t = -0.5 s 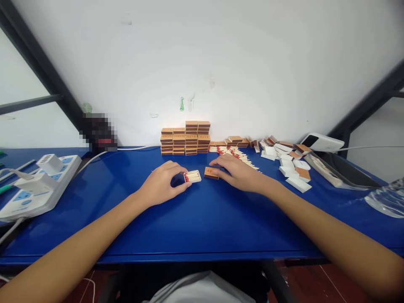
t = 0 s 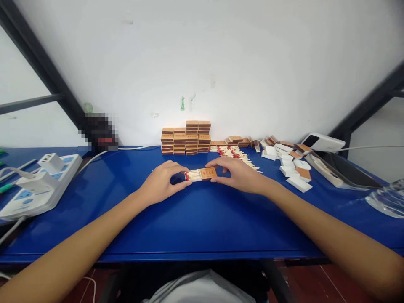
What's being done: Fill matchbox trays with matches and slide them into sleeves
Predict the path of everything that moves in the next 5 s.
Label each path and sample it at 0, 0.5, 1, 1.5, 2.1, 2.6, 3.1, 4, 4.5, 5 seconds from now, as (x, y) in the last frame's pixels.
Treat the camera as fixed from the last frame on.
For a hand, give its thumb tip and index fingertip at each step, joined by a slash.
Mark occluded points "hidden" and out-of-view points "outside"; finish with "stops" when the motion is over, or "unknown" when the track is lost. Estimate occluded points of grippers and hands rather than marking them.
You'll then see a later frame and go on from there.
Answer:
white matchbox tray: (194, 176) (193, 174) (193, 172) (193, 173) (191, 175) (189, 184) hidden hidden hidden hidden
brown matchbox sleeve: (208, 173) (208, 171) (209, 172) (208, 171) (204, 170) (194, 178) (193, 174) (174, 120) (179, 127) (180, 126)
left hand: (191, 182)/(191, 174) (190, 179)/(190, 173) (191, 176)/(190, 172) (192, 177)/(191, 172) (195, 183)/(194, 171) (200, 191)/(195, 164) (196, 185)/(195, 166) (174, 122)/(170, 120) (178, 129)/(176, 128) (181, 138)/(181, 138)
right hand: (212, 180)/(206, 169) (212, 179)/(208, 168) (212, 177)/(209, 169) (211, 175)/(209, 168) (206, 175)/(205, 165) (199, 188)/(191, 163) (202, 183)/(193, 162) (215, 167)/(208, 162) (215, 167)/(210, 166) (243, 143)/(240, 147)

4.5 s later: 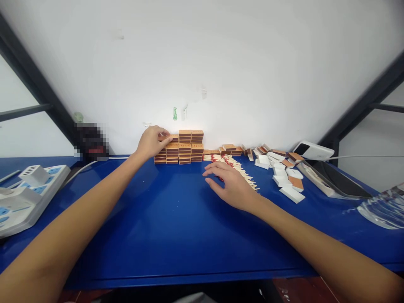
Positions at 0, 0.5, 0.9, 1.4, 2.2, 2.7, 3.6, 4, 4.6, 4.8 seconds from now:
white matchbox tray: hidden hidden (259, 154) (258, 154) (195, 200) (195, 199) (200, 203) stops
pinch of red-tipped matches: hidden hidden hidden hidden hidden (228, 184) (200, 202) hidden hidden hidden
left hand: (171, 139)/(169, 138) (173, 149)/(173, 149) (172, 178)/(174, 180) (176, 182)/(176, 184) (192, 212)/(190, 193) (190, 208)/(188, 199) (196, 211)/(196, 201) stops
right hand: (208, 179)/(202, 178) (236, 153)/(233, 156) (263, 155)/(264, 159) (259, 161)/(261, 164) (213, 187)/(215, 189) (232, 187)/(236, 187) (207, 205)/(209, 206) (229, 187)/(232, 188) (227, 188)/(235, 189) (219, 190)/(226, 191)

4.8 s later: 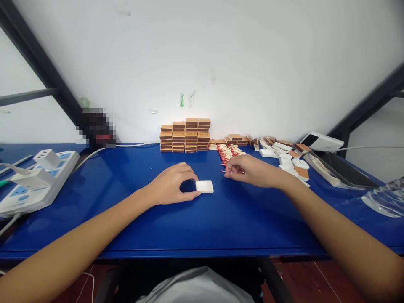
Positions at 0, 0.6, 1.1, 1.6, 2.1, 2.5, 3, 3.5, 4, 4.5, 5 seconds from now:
pinch of red-tipped matches: (225, 172) (226, 173) (224, 175) (208, 180) hidden hidden hidden hidden hidden hidden hidden
pinch of red-tipped matches: hidden hidden hidden hidden hidden hidden (230, 173) (230, 172) (212, 177) hidden hidden
right hand: (224, 176)/(231, 178) (231, 175)/(233, 177) (228, 174)/(230, 178) (212, 181)/(215, 184) (237, 172)/(236, 174) (236, 174)/(237, 174) (232, 175)/(237, 175) (234, 173)/(236, 175) (215, 177)/(218, 179) (227, 167)/(229, 171) (240, 171)/(242, 173)

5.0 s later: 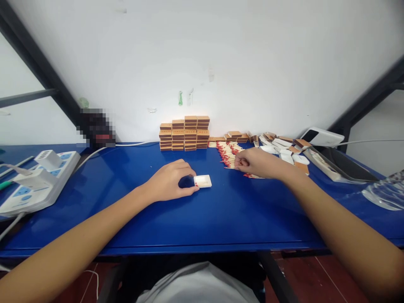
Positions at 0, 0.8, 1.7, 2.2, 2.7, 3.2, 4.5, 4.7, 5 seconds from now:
right hand: (239, 167)/(241, 170) (236, 168)/(240, 169) (230, 172)/(234, 175) (222, 170)/(224, 174) (237, 167)/(236, 170) (238, 167)/(237, 169) (228, 162)/(231, 166) (239, 165)/(240, 167) (236, 167)/(238, 169)

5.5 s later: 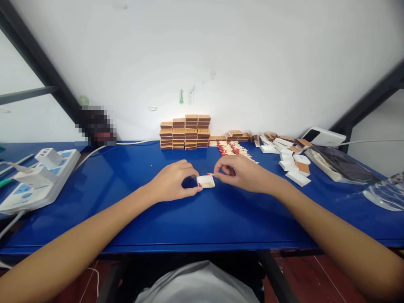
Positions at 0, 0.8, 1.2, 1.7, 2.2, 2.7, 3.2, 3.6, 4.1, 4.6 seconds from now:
pinch of red-tipped matches: hidden hidden hidden hidden hidden (237, 169) (237, 170) (229, 170) (231, 172) (225, 171)
right hand: (216, 175)/(219, 177) (237, 165)/(236, 167) (236, 165)/(235, 167) (236, 166)/(237, 168) (235, 167)/(238, 169) (239, 169)/(241, 170) (237, 172)/(242, 172) (229, 173)/(235, 174) (234, 174)/(236, 175) (225, 172)/(229, 174)

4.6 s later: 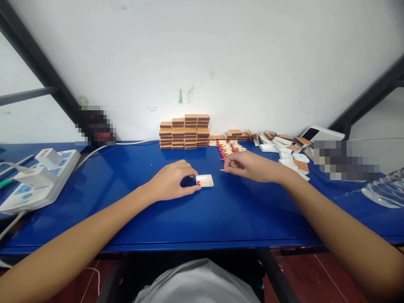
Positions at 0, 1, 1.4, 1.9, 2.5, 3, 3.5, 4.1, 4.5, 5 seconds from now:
pinch of red-tipped matches: hidden (231, 166) (233, 168) (226, 168) (205, 179) hidden hidden hidden hidden hidden
pinch of red-tipped matches: hidden hidden hidden hidden hidden hidden (231, 165) (228, 167) (227, 166) (206, 180)
right hand: (224, 171)/(228, 173) (234, 168)/(237, 170) (236, 172)/(239, 171) (226, 169)/(231, 172) (227, 160)/(232, 164) (236, 164)/(237, 167) (234, 168)/(236, 169) (229, 168)/(234, 170) (226, 167)/(232, 170) (209, 179)/(211, 183)

